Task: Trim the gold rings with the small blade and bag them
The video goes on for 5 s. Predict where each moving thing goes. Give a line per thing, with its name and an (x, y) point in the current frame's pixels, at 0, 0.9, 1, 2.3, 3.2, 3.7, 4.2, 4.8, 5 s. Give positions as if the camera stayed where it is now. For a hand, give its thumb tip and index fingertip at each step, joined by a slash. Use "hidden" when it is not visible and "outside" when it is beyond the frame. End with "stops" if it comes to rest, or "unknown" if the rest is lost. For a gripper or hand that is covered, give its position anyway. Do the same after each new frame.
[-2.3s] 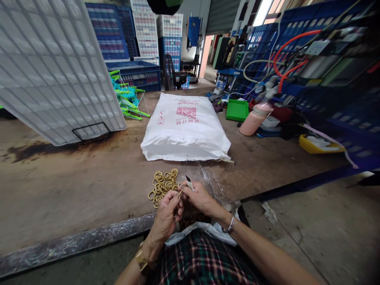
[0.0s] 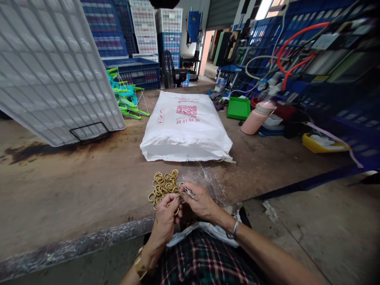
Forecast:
small blade with white handle: (189, 192) (187, 193) (188, 194) (192, 184) (186, 205) (188, 199) (191, 202) (183, 206) (183, 207)
bunch of gold rings: (176, 211) (177, 217) (177, 217) (179, 229) (174, 226) hidden hidden hidden hidden
gold ring: (180, 196) (178, 199) (179, 199) (182, 211) hidden hidden hidden hidden hidden
gold ring: (182, 185) (182, 185) (182, 185) (182, 185) (179, 205) (180, 205) (180, 206) (178, 209) (178, 209)
left hand: (180, 196)/(179, 201) (180, 200)/(180, 208) (180, 201)/(180, 208) (182, 209)/(181, 216) (179, 204)/(179, 208) (180, 207)/(181, 210) (180, 207)/(177, 213) stops
right hand: (181, 192)/(182, 197) (179, 196)/(180, 202) (180, 197)/(180, 202) (191, 187)/(191, 186) (185, 206)/(180, 205) (182, 202)/(185, 208) (186, 201)/(184, 208) (189, 210)/(183, 207) (188, 212)/(182, 210)

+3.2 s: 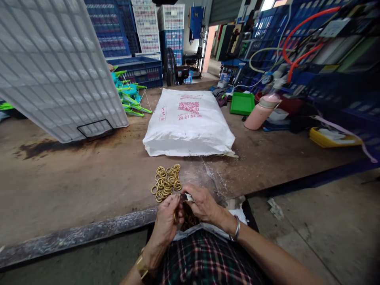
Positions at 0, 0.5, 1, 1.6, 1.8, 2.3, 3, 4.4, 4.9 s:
small blade with white handle: (188, 197) (190, 191) (192, 194) (184, 199) (185, 200) (185, 201) (180, 183) (195, 169) (200, 167)
left hand: (180, 195)/(180, 200) (181, 198)/(182, 202) (181, 197)/(179, 204) (181, 197)/(178, 205) (180, 198)/(178, 206) (181, 201)/(178, 211) (186, 214)/(188, 214) (193, 211)/(194, 220) (154, 194)/(149, 190)
right hand: (187, 198)/(182, 197) (184, 194)/(187, 200) (187, 193)/(186, 199) (191, 202)/(184, 200) (189, 204)/(184, 202) (190, 204)/(185, 203) (182, 185)/(181, 184) (191, 171)/(190, 173) (195, 168)/(194, 169)

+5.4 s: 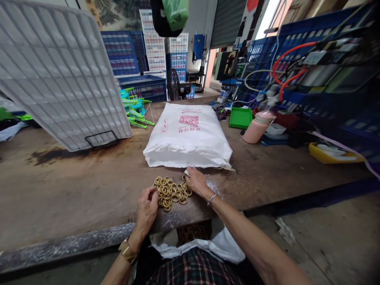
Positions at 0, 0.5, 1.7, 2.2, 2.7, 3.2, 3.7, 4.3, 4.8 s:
small blade with white handle: (186, 173) (185, 205) (184, 208) (178, 217) (171, 196) (152, 193) (160, 192) (174, 204) (184, 204)
gold ring: (185, 178) (175, 209) (172, 213) (171, 214) (167, 221) hidden hidden hidden hidden
gold ring: hidden hidden hidden hidden hidden hidden (154, 196) (164, 209) (173, 209)
left hand: (157, 192)/(158, 190) (168, 208)/(170, 208) (171, 214)/(173, 220) (172, 214)/(172, 222) (166, 224)/(169, 233) (136, 218)/(139, 222) (140, 206)/(143, 208) (164, 211)/(166, 213) (171, 209)/(172, 216)
right hand: (187, 175)/(186, 173) (178, 205)/(176, 207) (178, 208)/(176, 214) (183, 221)/(177, 220) (177, 199)/(171, 197) (155, 192)/(155, 192) (154, 194)/(152, 198) (165, 202)/(169, 211) (177, 203)/(177, 211)

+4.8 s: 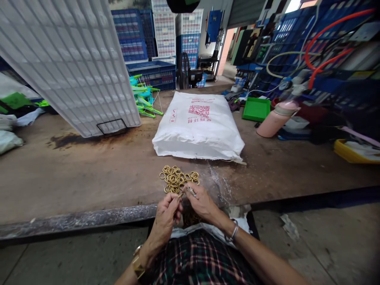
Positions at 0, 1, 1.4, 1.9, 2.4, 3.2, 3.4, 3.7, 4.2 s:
small blade with white handle: (192, 192) (185, 202) (198, 194) (190, 185) (202, 182) (197, 181) (195, 181) (196, 181) (192, 188)
gold ring: (180, 196) (179, 199) (187, 207) hidden hidden hidden hidden hidden hidden
gold ring: hidden hidden hidden hidden (193, 182) (186, 183) (186, 183) stops
left hand: (179, 196)/(179, 203) (180, 200)/(178, 209) (185, 207)/(189, 219) (177, 205)/(177, 214) (184, 191)/(184, 193) (187, 186)/(189, 189) (187, 184)/(187, 188) (187, 185)/(186, 191) (184, 185)/(183, 190)
right hand: (185, 191)/(185, 198) (188, 206)/(182, 204) (200, 198)/(194, 194) (189, 188)/(189, 184) (196, 180)/(192, 180) (189, 181)/(191, 188) (188, 181)/(190, 187) (188, 182)/(188, 187) (192, 190)/(188, 192)

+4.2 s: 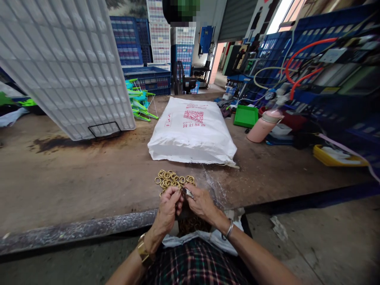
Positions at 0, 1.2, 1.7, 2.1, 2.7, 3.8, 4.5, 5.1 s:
small blade with white handle: (188, 192) (186, 192) (188, 191) (186, 195) (186, 194) (182, 207) (188, 188) (188, 201)
bunch of gold rings: hidden (172, 213) (172, 217) (170, 218) (174, 219) (172, 219) (174, 228) hidden
gold ring: hidden (177, 197) (177, 199) (176, 199) (178, 207) (175, 208) hidden hidden
gold ring: hidden hidden hidden hidden hidden hidden (180, 191) (183, 201)
left hand: (181, 190)/(180, 195) (175, 193)/(176, 197) (177, 197)/(175, 199) (176, 197)/(174, 199) (181, 206)/(179, 208) (181, 207)/(175, 212) (177, 208)/(180, 216) (181, 200)/(181, 203)
right hand: (189, 194)/(184, 197) (179, 193)/(178, 201) (180, 191)/(178, 195) (178, 197)/(174, 193) (179, 195)/(181, 203) (188, 207)/(182, 205) (189, 191)/(188, 186) (187, 202)/(184, 199)

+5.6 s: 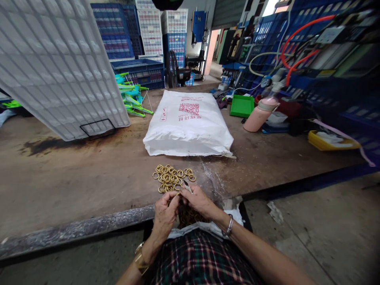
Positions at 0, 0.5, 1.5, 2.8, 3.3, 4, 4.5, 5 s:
small blade with white handle: (188, 186) (190, 189) (194, 175) (191, 182) (189, 180) (185, 190) (194, 177) (188, 180)
bunch of gold rings: hidden hidden (180, 221) hidden hidden hidden (175, 205) (171, 203)
gold ring: hidden hidden (188, 172) (182, 187) (180, 185) (180, 185) (180, 187) hidden
left hand: (179, 195)/(181, 198) (179, 194)/(179, 200) (185, 202)/(185, 209) (182, 188)/(184, 190) (184, 187)/(184, 188) (182, 187)/(182, 192) (182, 188)/(181, 191) (176, 186)/(176, 189)
right hand: (180, 189)/(184, 198) (184, 188)/(183, 194) (194, 177)/(194, 176) (184, 183)/(185, 188) (183, 183)/(185, 187) (189, 191)/(184, 191) (193, 177)/(191, 181) (179, 185)/(178, 191)

